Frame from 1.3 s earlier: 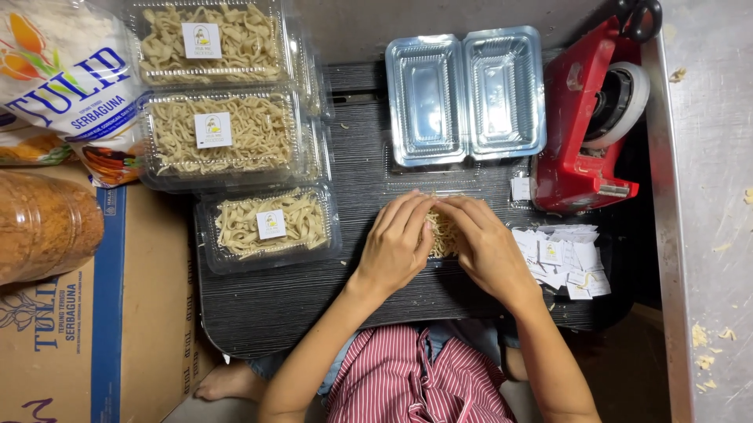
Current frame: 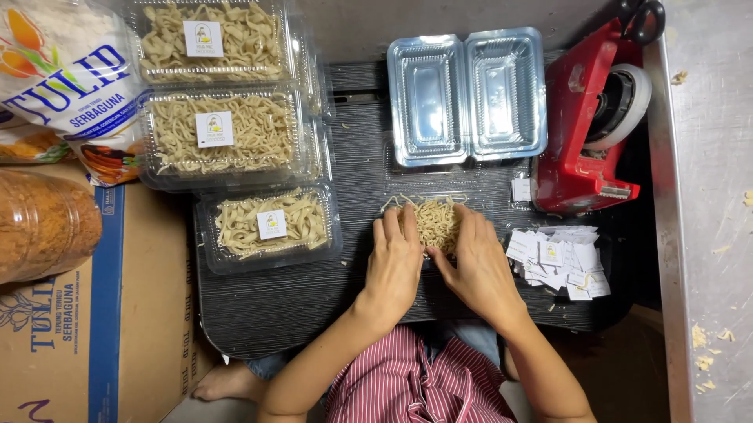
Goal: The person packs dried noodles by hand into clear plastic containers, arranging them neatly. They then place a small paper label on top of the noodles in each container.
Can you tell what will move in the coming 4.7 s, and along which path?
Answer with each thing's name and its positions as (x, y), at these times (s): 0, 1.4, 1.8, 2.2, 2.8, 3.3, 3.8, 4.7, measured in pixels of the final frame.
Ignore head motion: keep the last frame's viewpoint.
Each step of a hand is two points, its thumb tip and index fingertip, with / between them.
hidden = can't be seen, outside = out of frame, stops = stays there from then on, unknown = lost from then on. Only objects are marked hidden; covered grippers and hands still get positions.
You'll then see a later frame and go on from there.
left hand: (417, 253)/(407, 207) (426, 239)/(424, 215) (394, 238)/(408, 218) (407, 239)/(417, 221) (414, 233)/(412, 210) (428, 239)/(421, 207) (402, 243)/(398, 235) (421, 264)/(404, 243)
right hand: (427, 247)/(453, 207) (440, 246)/(438, 218) (467, 235)/(457, 219) (457, 230)/(453, 227) (469, 222)/(438, 202) (472, 227)/(441, 199) (458, 248)/(449, 236) (481, 246)/(457, 242)

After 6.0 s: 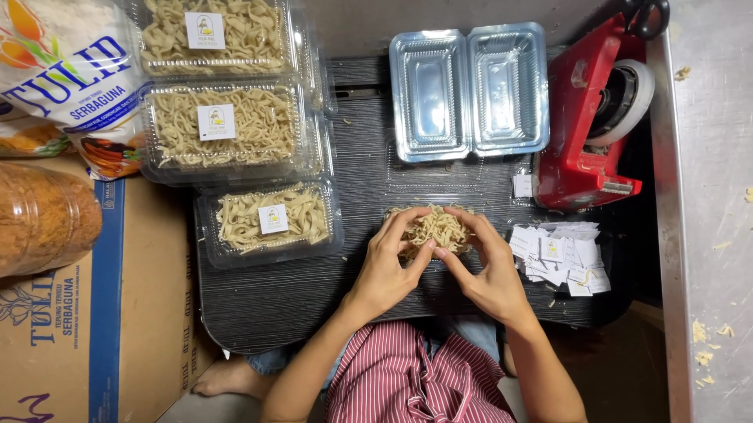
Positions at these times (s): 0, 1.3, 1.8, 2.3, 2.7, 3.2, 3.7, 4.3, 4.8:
left hand: (432, 243)/(430, 210) (430, 263)/(423, 234) (418, 269)/(402, 258) (417, 267)/(404, 230) (421, 273)/(421, 253) stops
right hand: (435, 250)/(442, 205) (462, 238)/(443, 226) (484, 163)/(483, 122) (495, 217)/(487, 185) (477, 273)/(478, 270) (553, 263)/(552, 257) (626, 180)/(623, 189) (618, 171)/(626, 186) (618, 165)/(623, 181)

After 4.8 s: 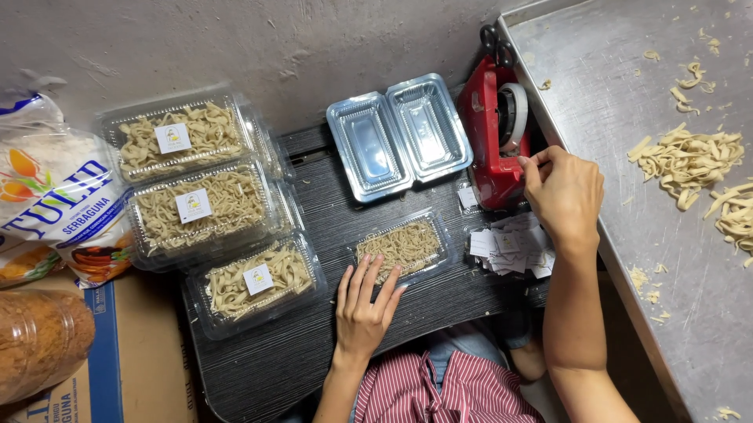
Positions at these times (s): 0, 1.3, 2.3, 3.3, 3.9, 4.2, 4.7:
piece of clear tape: (518, 159) (531, 195) (528, 180) hidden hidden hidden hidden
left hand: (402, 286)/(398, 267) (404, 285)/(399, 264) (405, 284)/(402, 264) (405, 283)/(402, 262) (417, 263)/(418, 256) (410, 262)/(414, 261) (406, 266)/(408, 265)
right hand: (524, 156)/(534, 168) (536, 194)/(538, 192) (526, 183)/(523, 189) (530, 212)/(513, 207) (429, 268)/(415, 260) (425, 271)/(410, 259) (414, 267)/(413, 262)

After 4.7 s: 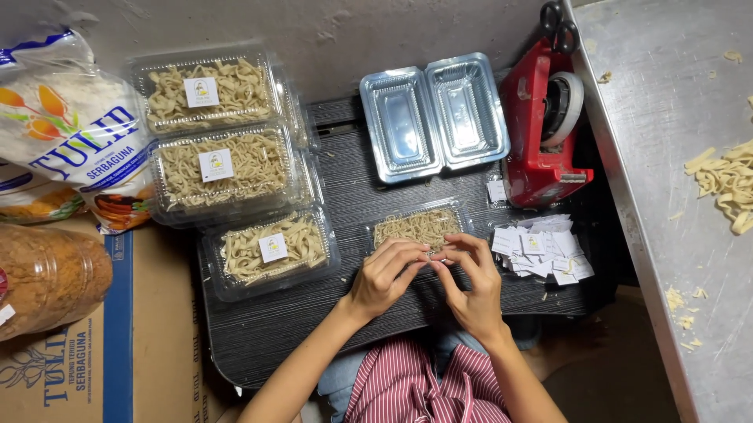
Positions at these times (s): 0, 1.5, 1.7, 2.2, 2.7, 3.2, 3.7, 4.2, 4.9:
left hand: (427, 258)/(429, 257) (432, 266)/(428, 253) (405, 248)/(401, 242) (435, 268)/(393, 211) (387, 288)/(372, 216) (386, 285)/(374, 214) (386, 281)/(377, 214) stops
right hand: (435, 260)/(435, 255) (512, 265)/(513, 260) (452, 271)/(451, 261) (435, 239)/(445, 212) (391, 266)/(386, 227) (396, 253)/(400, 237) (435, 232)/(422, 223) (399, 261)/(392, 242) (452, 236)/(439, 227)

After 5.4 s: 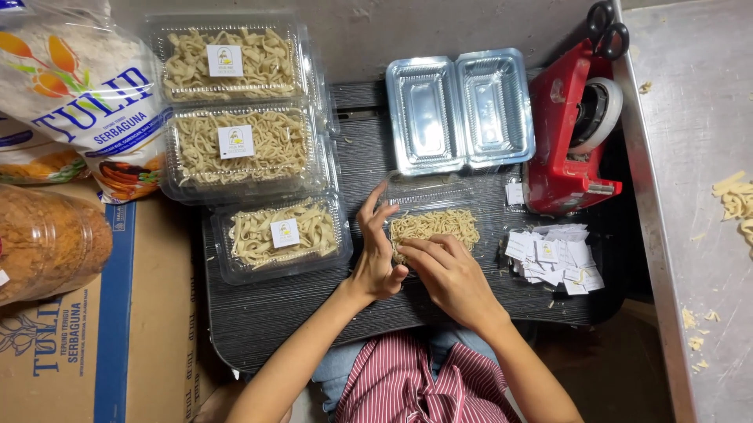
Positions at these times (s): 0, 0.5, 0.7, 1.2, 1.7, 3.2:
right hand: (413, 260)/(400, 252) (460, 237)/(462, 222) (436, 250)/(432, 234) (457, 239)/(461, 230) (434, 249)/(465, 223) (474, 241)/(450, 233)

